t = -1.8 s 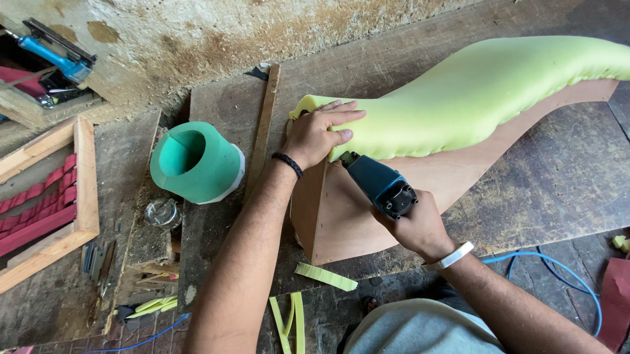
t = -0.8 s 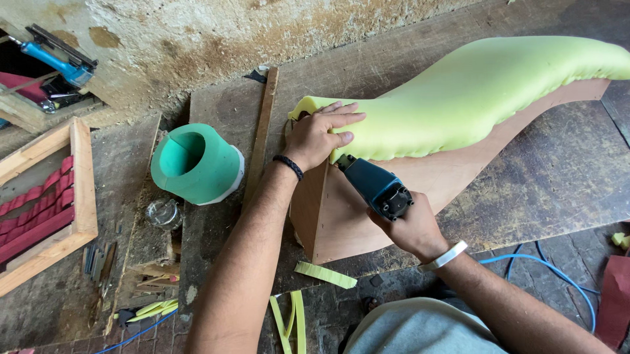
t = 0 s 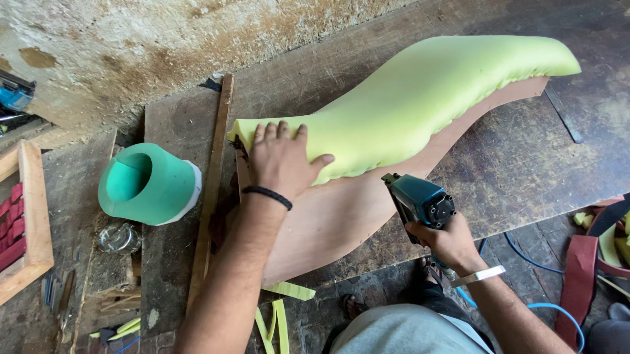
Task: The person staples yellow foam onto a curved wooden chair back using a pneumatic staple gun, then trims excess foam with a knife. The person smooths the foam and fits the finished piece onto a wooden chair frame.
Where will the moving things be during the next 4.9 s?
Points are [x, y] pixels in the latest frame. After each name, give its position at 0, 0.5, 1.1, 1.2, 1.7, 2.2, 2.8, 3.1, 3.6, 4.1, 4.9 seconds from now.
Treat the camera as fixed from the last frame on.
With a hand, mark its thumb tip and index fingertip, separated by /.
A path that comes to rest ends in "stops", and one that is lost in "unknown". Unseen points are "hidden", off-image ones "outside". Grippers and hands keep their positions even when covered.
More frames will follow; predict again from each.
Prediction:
blue pneumatic staple gun: [421, 202] [430, 190] [431, 139] [428, 137] [420, 143] [408, 150] [398, 161] [417, 173] [457, 176] [460, 168] [460, 168]
curved wooden chair piece with yellow foam: [394, 143] [396, 124] [385, 121] [383, 120] [383, 120] [384, 121] [385, 122] [385, 122] [375, 116] [375, 109] [374, 117]
left hand: [329, 155]/[299, 123] [371, 145]/[348, 100] [377, 137]/[345, 96] [376, 137]/[343, 96] [375, 124]/[342, 96] [370, 115]/[345, 95] [372, 117]/[346, 96] [377, 122]/[345, 95] [362, 135]/[337, 93] [337, 104]/[324, 95] [282, 106]/[269, 123]
right hand: [410, 228]/[415, 225] [423, 216]/[432, 212] [442, 155]/[420, 131] [439, 153]/[417, 132] [435, 161]/[411, 138] [424, 167]/[404, 143] [411, 175]/[390, 151] [430, 184]/[407, 164] [457, 192]/[447, 172] [347, 101]/[342, 86] [323, 115]/[325, 99]

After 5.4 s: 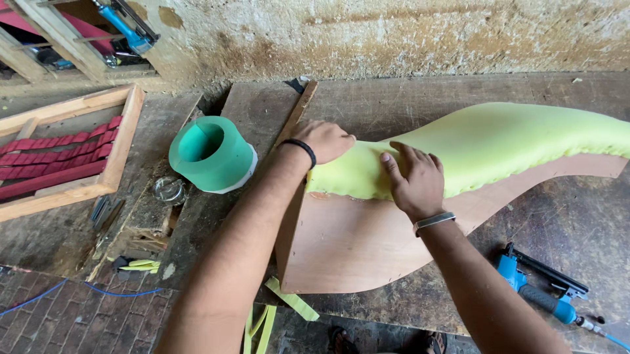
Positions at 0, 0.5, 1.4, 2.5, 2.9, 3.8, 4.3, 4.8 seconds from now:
blue pneumatic staple gun: [537, 285] [537, 285] [537, 285] [537, 285] [526, 275] [576, 228] stops
curved wooden chair piece with yellow foam: [443, 182] [419, 183] [433, 187] [469, 185] [471, 203] [467, 199] [420, 232] [429, 239]
left hand: [350, 141]/[342, 151] [355, 142]/[360, 148] [359, 160]/[355, 154] [477, 225]/[441, 200] [491, 243]/[459, 212] [482, 261]/[449, 237] [432, 324]/[406, 296] [452, 326]/[438, 295]
right hand: [384, 156]/[390, 142] [358, 153]/[381, 120] [423, 157]/[427, 147] [462, 201]/[452, 181] [504, 290]/[511, 259] [602, 209]/[616, 192] unknown

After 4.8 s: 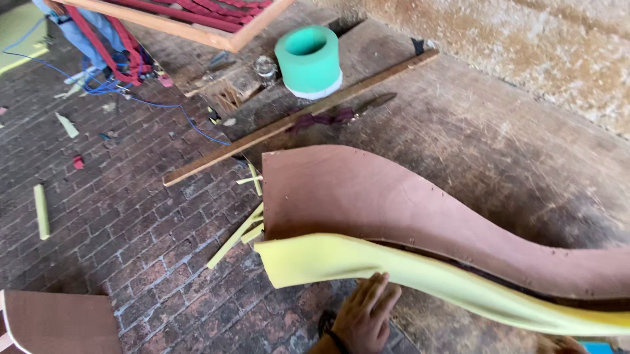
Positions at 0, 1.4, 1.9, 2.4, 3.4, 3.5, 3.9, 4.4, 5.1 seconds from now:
curved wooden chair piece with yellow foam: [423, 246] [448, 252] [435, 247] [436, 242] [405, 233] [403, 234] [398, 236] [433, 253] [463, 267]
left hand: [384, 320]/[391, 289] [412, 273]/[413, 241] [380, 262]/[377, 233] [352, 268]/[350, 239] [307, 257]/[312, 241] [305, 261]/[312, 243] [280, 256]/[285, 242] [389, 309]/[396, 279] [509, 320]/[513, 287]
right hand: [524, 322]/[551, 322] [416, 288]/[427, 248] [382, 277]/[386, 235] [371, 285]/[372, 242] [316, 274]/[313, 237] [319, 273]/[314, 236] [295, 278]/[287, 244] [460, 346]/[486, 308] [513, 331]/[531, 294]

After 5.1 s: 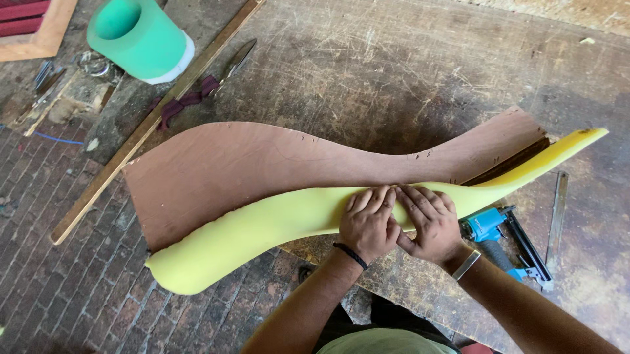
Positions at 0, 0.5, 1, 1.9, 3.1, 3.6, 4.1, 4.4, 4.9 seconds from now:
left hand: [392, 218]/[390, 188] [339, 210]/[337, 189] [321, 213]/[317, 190] [533, 222]/[547, 183] [475, 215]/[481, 174] [472, 213]/[468, 169] [442, 213]/[444, 176] [417, 218]/[415, 183] [405, 203]/[412, 178]
right hand: [396, 227]/[400, 189] [345, 232]/[344, 192] [328, 231]/[326, 189] [543, 183]/[562, 141] [512, 172]/[507, 138] [487, 178]/[481, 151] [452, 204]/[450, 165] [442, 214]/[446, 177] [456, 163]/[460, 133]

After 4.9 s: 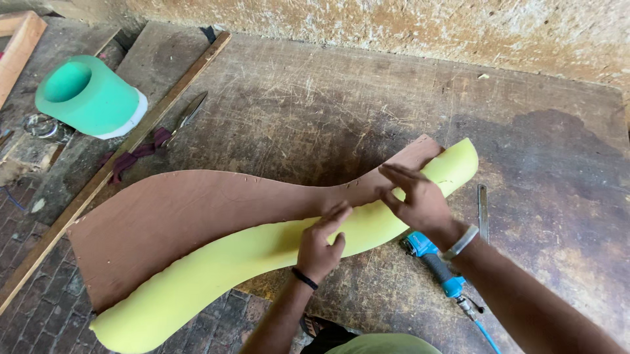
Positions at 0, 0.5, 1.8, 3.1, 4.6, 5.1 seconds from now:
curved wooden chair piece with yellow foam: [281, 221] [270, 223] [285, 212] [284, 215] [267, 210] [260, 202]
left hand: [345, 229]/[349, 205] [356, 199]/[335, 180] [349, 191]/[329, 176] [256, 203]/[226, 190] [201, 222]/[180, 203] [201, 241]/[165, 217]
right hand: [379, 189]/[380, 163] [350, 183]/[373, 186] [376, 159]/[380, 158] [296, 189]/[320, 181] [208, 200]/[219, 162] [186, 209]/[200, 172]

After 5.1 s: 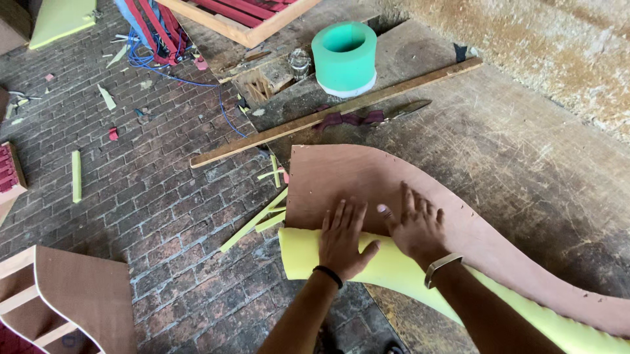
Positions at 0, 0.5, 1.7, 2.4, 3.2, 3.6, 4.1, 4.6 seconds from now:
curved wooden chair piece with yellow foam: [453, 251] [410, 248] [370, 226] [352, 218] [367, 221] [359, 229] [375, 255] [476, 318]
left hand: [378, 244]/[364, 203] [353, 275]/[362, 218] [289, 232]/[297, 226] [289, 229]/[293, 222] [312, 234]/[310, 232] [297, 223]/[303, 225] [303, 252]/[326, 249] outside/[443, 342]
right hand: [382, 207]/[409, 183] [391, 211]/[423, 189] [316, 207]/[339, 180] [303, 199]/[320, 174] [300, 211]/[326, 186] [299, 207]/[323, 187] [374, 239]/[334, 196] outside/[478, 291]

